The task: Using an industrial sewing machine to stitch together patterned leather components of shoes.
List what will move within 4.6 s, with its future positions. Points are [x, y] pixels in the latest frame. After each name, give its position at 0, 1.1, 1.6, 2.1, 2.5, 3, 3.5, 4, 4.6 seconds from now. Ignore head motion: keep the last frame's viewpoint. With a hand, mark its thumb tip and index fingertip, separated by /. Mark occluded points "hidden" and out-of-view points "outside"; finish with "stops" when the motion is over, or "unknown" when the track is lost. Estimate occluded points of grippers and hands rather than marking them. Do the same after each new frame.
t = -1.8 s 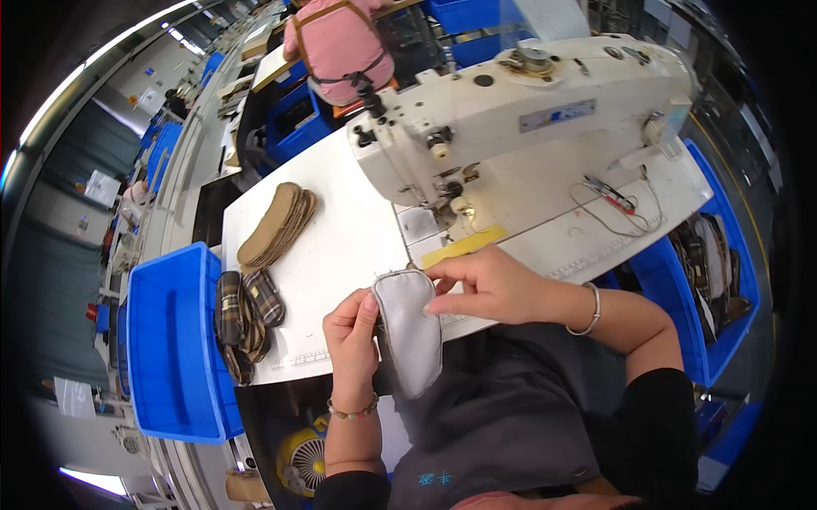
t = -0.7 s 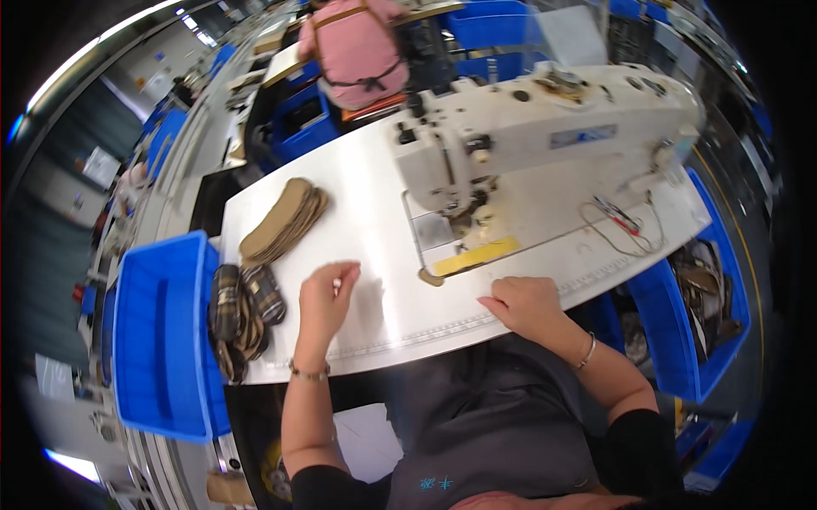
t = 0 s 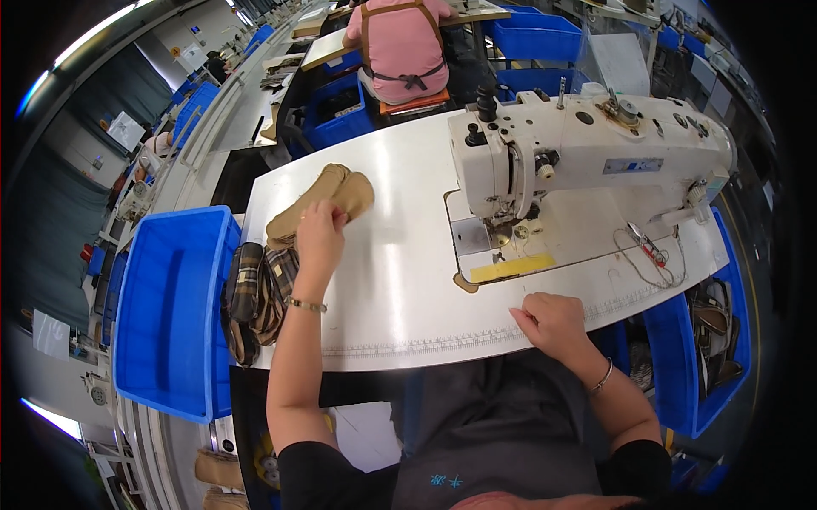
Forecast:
tan oval panel: [350, 199] [450, 285] [437, 273] stops
plaid zippered pouch shell: [283, 272] [283, 272] [283, 272] [267, 276] [293, 321] [475, 358] [457, 390] [480, 370] [489, 384]
left hand: [341, 217]/[335, 217] [427, 340]/[398, 285] [349, 289]/[321, 261] [260, 280]/[243, 272] [323, 322]/[312, 294] [432, 361]/[452, 364] [420, 309]/[422, 340] [478, 363]/[470, 357] [488, 381]/[490, 380]
right hand: [515, 313]/[534, 318] [495, 320]/[519, 265] [467, 346]/[472, 287] unknown

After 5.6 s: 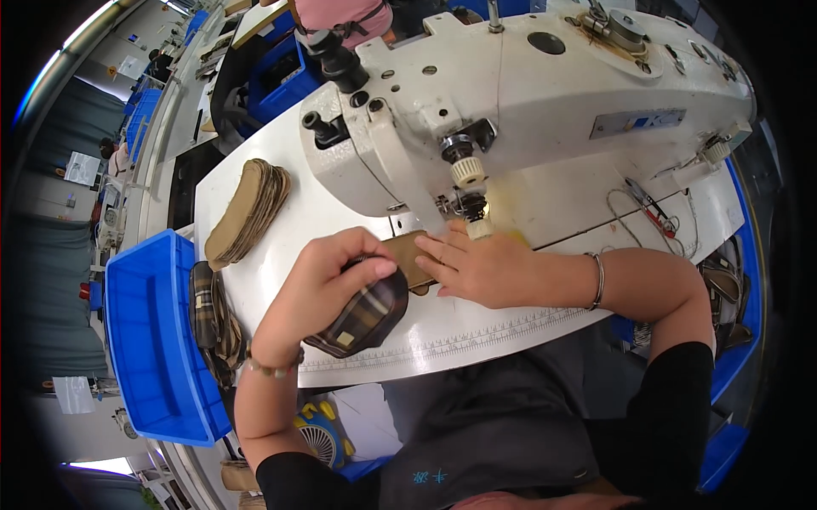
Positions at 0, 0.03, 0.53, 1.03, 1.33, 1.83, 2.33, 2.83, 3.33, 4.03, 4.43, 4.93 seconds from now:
tan oval panel: [408, 259] [410, 258] [423, 271] [423, 273] [425, 274] hidden hidden hidden hidden hidden hidden hidden
plaid zippered pouch shell: [363, 312] [365, 307] [381, 274] [384, 271] [388, 275] [393, 275] [394, 278] [394, 281] [394, 281] [396, 282] [395, 274] [386, 248]
left hand: [392, 276]/[389, 268] [400, 263]/[398, 257] [420, 237]/[418, 229] [425, 226]/[420, 220] [436, 230]/[423, 216] [415, 235]/[411, 224] [424, 236]/[420, 223] [414, 235]/[415, 214] [415, 232]/[415, 211] [421, 229]/[411, 217] [425, 217]/[417, 205] [427, 209]/[427, 175]
right hand: [444, 290]/[431, 261] [444, 290]/[431, 261] [448, 282]/[440, 261] [455, 260]/[443, 245] [455, 266]/[442, 249] [458, 273]/[456, 264] [460, 284]/[448, 267] [462, 274]/[448, 255] [463, 274]/[446, 252] [467, 275]/[443, 249] [467, 273]/[443, 248] [475, 256]/[459, 242]

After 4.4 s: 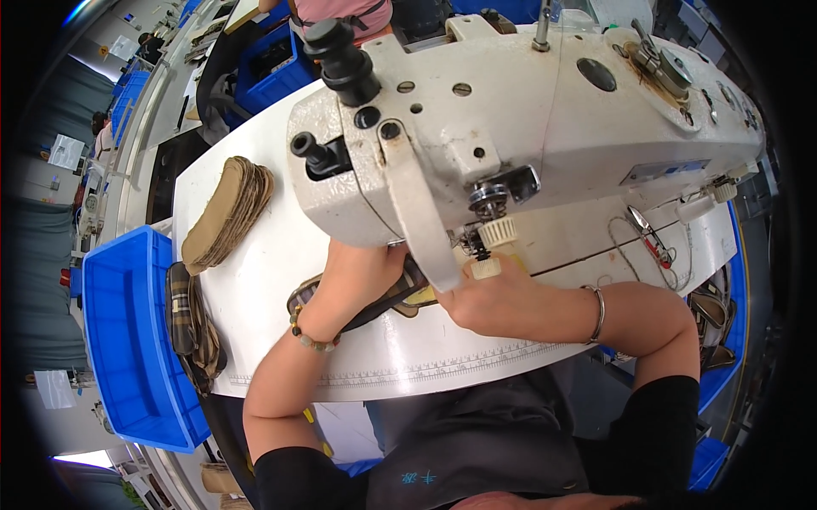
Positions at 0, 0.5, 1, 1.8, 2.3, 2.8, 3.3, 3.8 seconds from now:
tan oval panel: hidden hidden hidden hidden [316, 235] [312, 237] [312, 236] [306, 252]
plaid zippered pouch shell: [380, 296] [372, 266] [375, 262] [389, 263] [324, 258] [319, 261] [313, 262] [307, 275]
left hand: [416, 237]/[407, 223] [418, 228]/[420, 191] [423, 217]/[424, 172] [394, 241]/[399, 209] [408, 249]/[413, 231] [417, 250]/[419, 226] [412, 250]/[412, 231] [406, 248]/[400, 235]
right hand: [456, 297]/[432, 270] [465, 278]/[449, 263] [463, 276]/[441, 253] [455, 269]/[443, 254] [445, 255]/[458, 253] [453, 253]/[441, 250] [465, 269]/[451, 259] [460, 283]/[463, 280]

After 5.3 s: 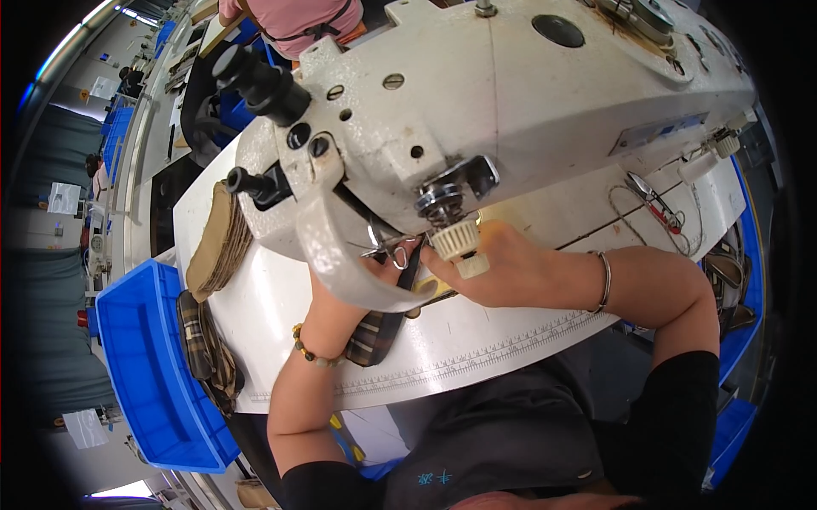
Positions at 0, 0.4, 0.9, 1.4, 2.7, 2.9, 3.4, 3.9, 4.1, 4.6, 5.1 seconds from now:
tan oval panel: hidden hidden hidden [369, 343] hidden hidden [437, 280] [439, 286] [441, 285] hidden hidden
plaid zippered pouch shell: [380, 319] [374, 321] [386, 324] [404, 328] [420, 326] [422, 322] [412, 300] [409, 283] [412, 280] [410, 275] [409, 248]
left hand: [405, 249]/[395, 221] [402, 246]/[393, 223] [410, 240]/[387, 223] [416, 237]/[384, 230] [411, 282]/[419, 259] [411, 278]/[417, 255] [430, 354]/[434, 282] [413, 338]/[432, 290] [416, 329]/[430, 294] [430, 325]/[440, 291] [427, 282]/[424, 264]
right hand: [448, 274]/[432, 259] [451, 272]/[433, 258] [459, 275]/[456, 267] [462, 271]/[465, 266] [457, 312]/[460, 297] [459, 301]/[464, 290] [464, 332]/[461, 315] [467, 333]/[462, 315] [467, 341]/[462, 323] [464, 352]/[461, 331] [458, 311]/[460, 297]

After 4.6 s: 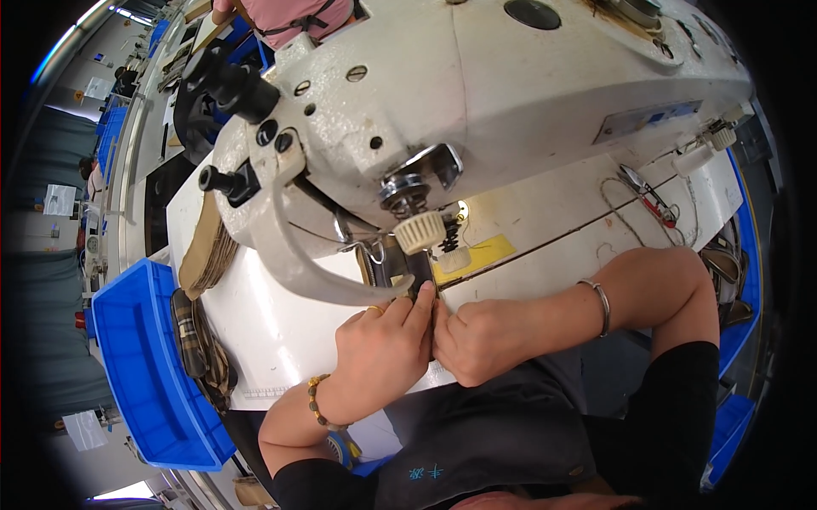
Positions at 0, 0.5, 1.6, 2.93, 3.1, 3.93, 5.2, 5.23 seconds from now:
plaid zippered pouch shell: [398, 270] [397, 242] [410, 255] [410, 256] [412, 258] hidden [410, 257] [410, 257]
left hand: [419, 321]/[428, 286] [416, 276]/[413, 259] [374, 296]/[393, 279] [398, 308]/[420, 274] [401, 308]/[423, 273] [390, 273]/[400, 249] [385, 266]/[398, 242] [383, 265]/[395, 242]
right hand: [454, 347]/[450, 326] [447, 306]/[449, 292] [442, 270]/[445, 264] [457, 309]/[450, 294] [459, 311]/[447, 290] [444, 282]/[437, 270] [442, 268]/[440, 257] [440, 266]/[439, 254]

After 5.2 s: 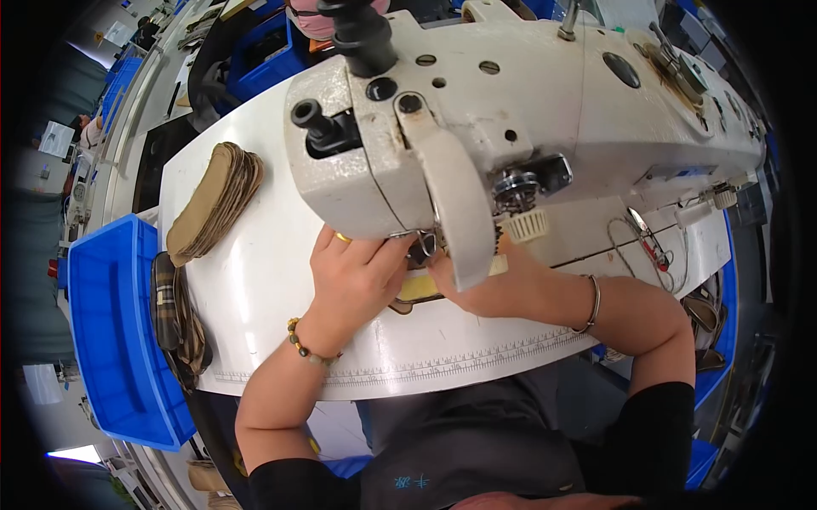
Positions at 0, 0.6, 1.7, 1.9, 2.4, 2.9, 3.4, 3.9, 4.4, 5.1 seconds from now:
plaid zippered pouch shell: [417, 255] [424, 242] [407, 243] [407, 244] [417, 244] [412, 249] [422, 244] [411, 242] [400, 240] [413, 242]
left hand: [390, 258]/[409, 238] [400, 250]/[406, 238] [412, 248]/[387, 214] [421, 254]/[400, 231] [414, 260]/[403, 254] [413, 250]/[411, 234] [408, 253]/[399, 246] [407, 247]/[413, 227] [411, 223]/[402, 202] [411, 238]/[410, 211]
right hand: [443, 270]/[445, 258] [446, 247]/[454, 248] [439, 248]/[444, 240] [439, 246]/[443, 238] [443, 250]/[443, 247] [452, 267]/[454, 262] [451, 282]/[457, 279] [448, 273]/[442, 262] [440, 255]/[434, 244] [433, 251]/[443, 250]

